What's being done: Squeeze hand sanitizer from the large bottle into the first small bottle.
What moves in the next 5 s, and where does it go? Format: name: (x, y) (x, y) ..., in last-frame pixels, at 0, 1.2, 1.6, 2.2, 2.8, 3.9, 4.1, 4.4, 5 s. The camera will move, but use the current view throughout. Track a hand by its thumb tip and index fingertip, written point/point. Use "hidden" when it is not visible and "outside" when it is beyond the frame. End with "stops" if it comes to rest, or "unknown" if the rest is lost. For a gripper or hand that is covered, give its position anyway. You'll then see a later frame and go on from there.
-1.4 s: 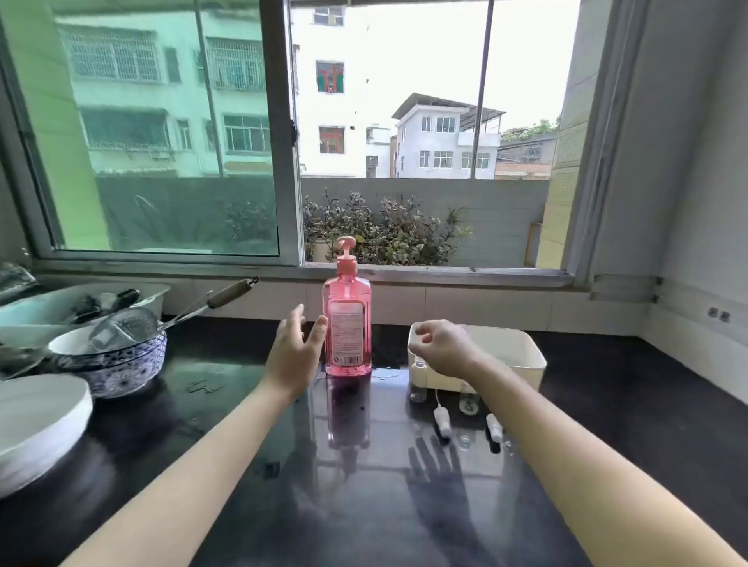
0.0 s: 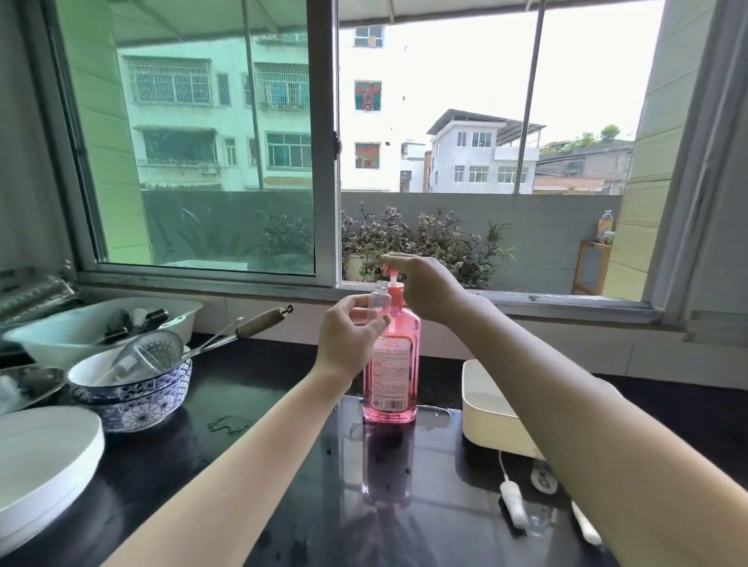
left hand: (389, 314)/(378, 300) (403, 298)/(374, 279) (404, 303)/(387, 289) (398, 302)/(384, 285) (395, 299)/(381, 287) (396, 305)/(376, 286) stops
right hand: (402, 284)/(383, 253) (406, 286)/(384, 252) (398, 296)/(384, 271) (403, 284)/(382, 265) stops

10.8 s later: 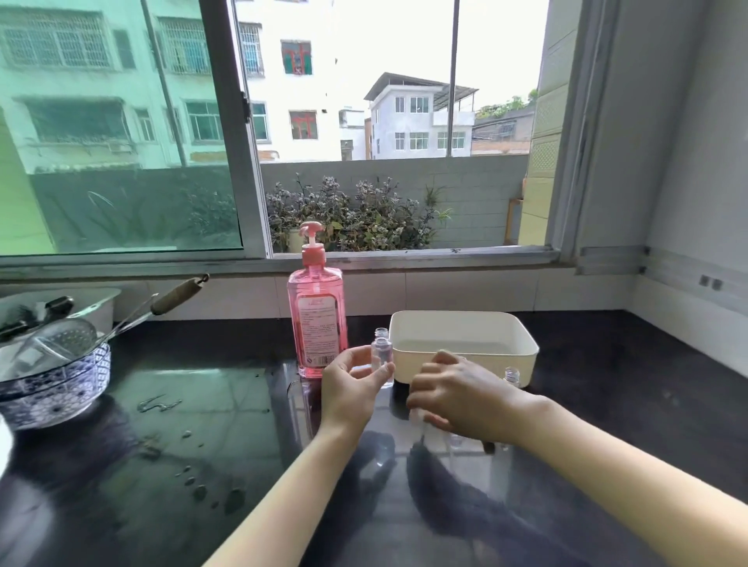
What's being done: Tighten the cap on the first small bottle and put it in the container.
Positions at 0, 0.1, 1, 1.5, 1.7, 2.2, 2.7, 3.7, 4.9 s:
small clear plastic bottle: (382, 359) (384, 363) (392, 367) (394, 368) (397, 368) (400, 366) (396, 365) (390, 364) (386, 368)
white spray cap with tube: (417, 414) (419, 355) (397, 324) (399, 327) (400, 325) (404, 326) (401, 324) (394, 323) (387, 327)
left hand: (395, 365)/(382, 351) (397, 370)/(384, 353) (407, 372)/(393, 349) (407, 372)/(391, 346) (407, 375)/(395, 347) (408, 372)/(398, 345) (408, 368)/(397, 343) (407, 365)/(399, 345) (402, 369)/(393, 347)
right hand: (421, 405)/(415, 410) (415, 360)/(414, 355) (397, 339)/(388, 320) (392, 340)/(401, 338) (399, 336)/(392, 330) (385, 334)/(421, 340) (383, 334)/(412, 338) (376, 333)/(393, 326) (374, 335)/(400, 347)

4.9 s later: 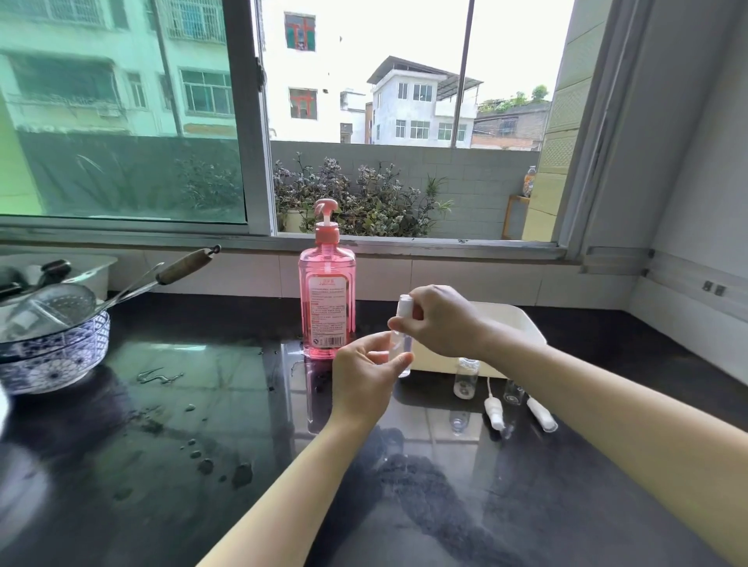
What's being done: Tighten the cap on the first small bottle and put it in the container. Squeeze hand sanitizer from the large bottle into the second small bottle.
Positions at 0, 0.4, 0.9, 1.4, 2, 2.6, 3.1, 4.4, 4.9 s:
small clear plastic bottle: (400, 351) (413, 322) (424, 315) (422, 317) (423, 305) (423, 305) (423, 305) hidden hidden
white spray cap with tube: (404, 310) (425, 285) (424, 287) (424, 292) (428, 291) hidden hidden hidden hidden
small clear plastic bottle: (466, 378) (466, 378) (466, 378) (466, 378) (467, 375) (407, 329) (314, 242) (313, 232) (312, 233)
left hand: (416, 353)/(409, 331) (421, 341)/(386, 310) (385, 347)/(371, 320) (388, 346)/(376, 320) (400, 355)/(386, 324) (426, 360)/(412, 337) (331, 250)/(308, 245) (335, 231)/(300, 224) (336, 232)/(318, 225)
right hand: (389, 318)/(415, 331) (407, 301)/(424, 303) (417, 301)/(425, 297) (417, 307)/(425, 304) (459, 373)/(460, 340) (402, 351)/(393, 314) (344, 224)/(317, 180) (343, 227)/(315, 186) (337, 228)/(313, 193)

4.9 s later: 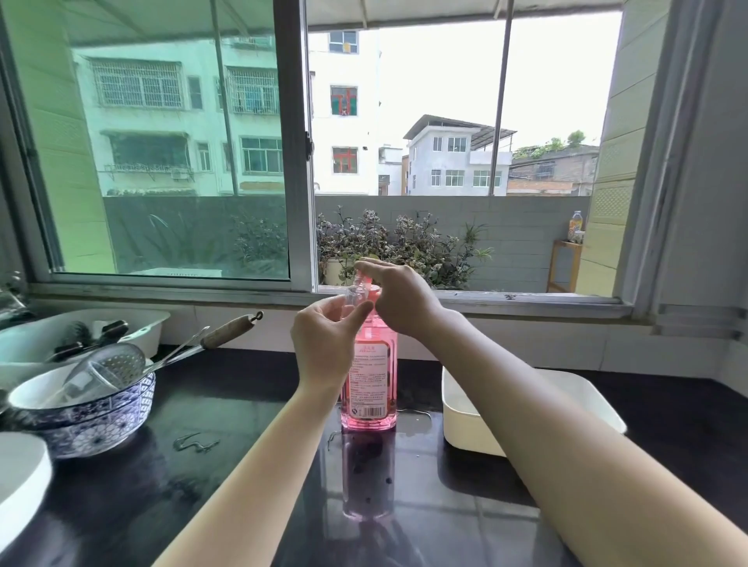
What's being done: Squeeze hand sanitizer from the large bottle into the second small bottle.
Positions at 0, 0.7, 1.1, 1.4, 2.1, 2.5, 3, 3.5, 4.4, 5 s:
left hand: (378, 300)/(360, 292) (378, 300)/(364, 292) (376, 298)/(351, 287) (375, 302)/(351, 291) (374, 300)/(344, 290) (375, 297)/(345, 286) (374, 299)/(346, 288) (374, 299)/(345, 290) (372, 295)/(349, 286) (371, 301)/(343, 291)
right hand: (379, 292)/(355, 257) (381, 293)/(359, 262) (379, 286)/(359, 261) (381, 283)/(360, 271) (373, 284)/(357, 263) (372, 282)/(359, 263) (372, 294)/(359, 261) (372, 295)/(361, 267) (375, 288)/(362, 267) (371, 298)/(361, 276)

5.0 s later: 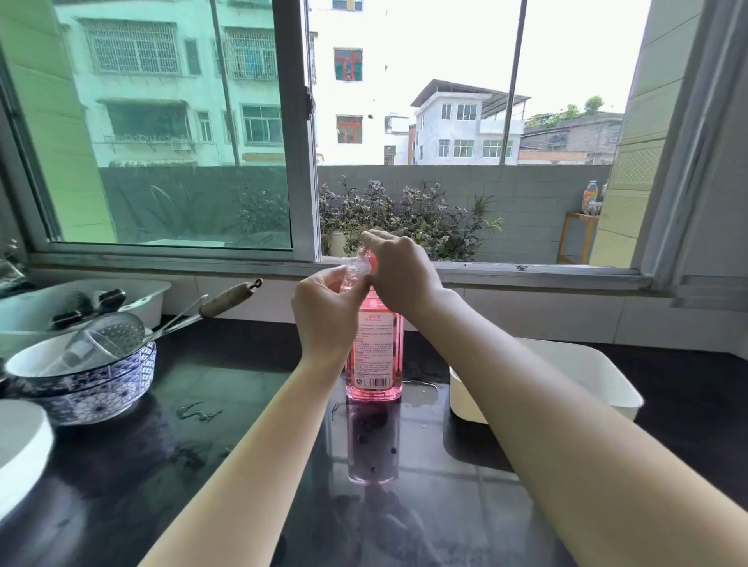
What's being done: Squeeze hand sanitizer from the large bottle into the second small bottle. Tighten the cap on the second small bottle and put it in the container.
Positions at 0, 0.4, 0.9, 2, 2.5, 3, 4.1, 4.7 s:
small clear plastic bottle: (355, 274) (356, 270) (356, 267) (361, 282) (433, 351) (495, 407) (503, 411) (514, 420)
white spray cap with tube: hidden hidden hidden (583, 495) (583, 495) (568, 478) (510, 361) (530, 369)
left hand: (377, 267)/(347, 257) (376, 262)/(354, 258) (376, 260)/(349, 250) (375, 283)/(359, 276) (449, 360)/(426, 340) (513, 422)/(491, 394) (510, 420)/(499, 388) (517, 429)/(511, 396)
right hand: (377, 266)/(366, 242) (380, 259)/(367, 240) (377, 258)/(366, 228) (430, 265)/(403, 214) (519, 404)/(501, 400) (568, 467)/(553, 468) (505, 373)/(501, 371) (527, 379)/(502, 372)

